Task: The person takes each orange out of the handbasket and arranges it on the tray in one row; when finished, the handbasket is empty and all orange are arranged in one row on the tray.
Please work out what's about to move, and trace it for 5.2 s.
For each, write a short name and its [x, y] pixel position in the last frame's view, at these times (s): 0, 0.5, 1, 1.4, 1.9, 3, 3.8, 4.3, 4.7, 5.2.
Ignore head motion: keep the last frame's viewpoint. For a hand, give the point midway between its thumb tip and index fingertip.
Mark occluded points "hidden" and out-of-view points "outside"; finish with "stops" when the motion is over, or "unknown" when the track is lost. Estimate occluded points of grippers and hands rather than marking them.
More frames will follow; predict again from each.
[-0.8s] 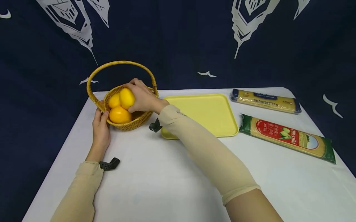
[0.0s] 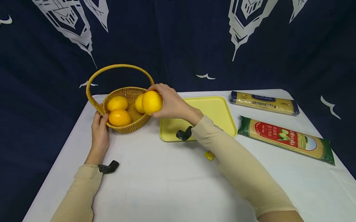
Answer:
yellowish orange: [152, 102] [167, 100] [167, 101] stops
deep-colored orange: [120, 118] [120, 118] [120, 118] [120, 118] [120, 118] [117, 117] [117, 113] [135, 105] [152, 98] [183, 96]
right hand: [154, 102] [170, 100] [168, 101] [171, 99] [163, 94] [118, 113] [120, 111] [137, 104] [156, 95] [187, 91]

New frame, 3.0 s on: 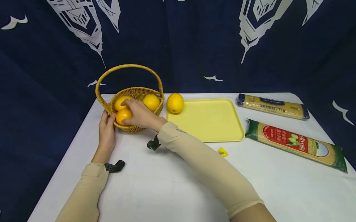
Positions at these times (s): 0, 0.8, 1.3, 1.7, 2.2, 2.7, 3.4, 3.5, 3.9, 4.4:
deep-colored orange: [125, 117] [125, 113] [144, 105] [161, 99] [191, 97] [191, 103] stops
right hand: [126, 113] [128, 111] [145, 104] [164, 96] [195, 92] [197, 99] [199, 94] [197, 92] [183, 92] [164, 99]

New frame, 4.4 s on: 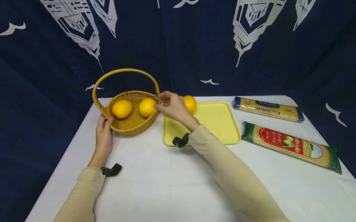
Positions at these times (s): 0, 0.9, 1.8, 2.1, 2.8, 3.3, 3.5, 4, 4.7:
yellowish orange: [147, 107] [145, 108] [144, 108] [159, 105] [200, 100] [206, 105] stops
right hand: [160, 102] [147, 106] [146, 106] [161, 103] [202, 98] [210, 101] stops

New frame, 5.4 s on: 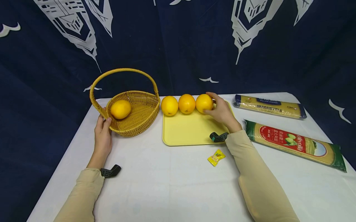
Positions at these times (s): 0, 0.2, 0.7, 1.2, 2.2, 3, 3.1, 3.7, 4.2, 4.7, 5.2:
yellowish orange: [121, 109] [121, 109] [121, 109] [121, 109] [121, 109] [121, 109] [121, 109] [121, 109] [121, 109] [119, 111] [120, 117]
right hand: [209, 102] [209, 102] [210, 102] [209, 102] [212, 95] [175, 103] [170, 104] [143, 104] [130, 106] [122, 112] [123, 117]

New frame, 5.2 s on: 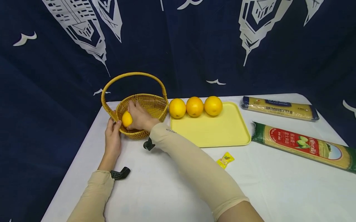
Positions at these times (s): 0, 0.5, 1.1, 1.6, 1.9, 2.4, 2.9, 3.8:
yellowish orange: [128, 119] [130, 119] [141, 112] [164, 108] [184, 105] [215, 104] [231, 101] [230, 105]
right hand: [131, 119] [134, 117] [145, 110] [167, 106] [187, 103] [217, 102] [234, 99] [234, 104]

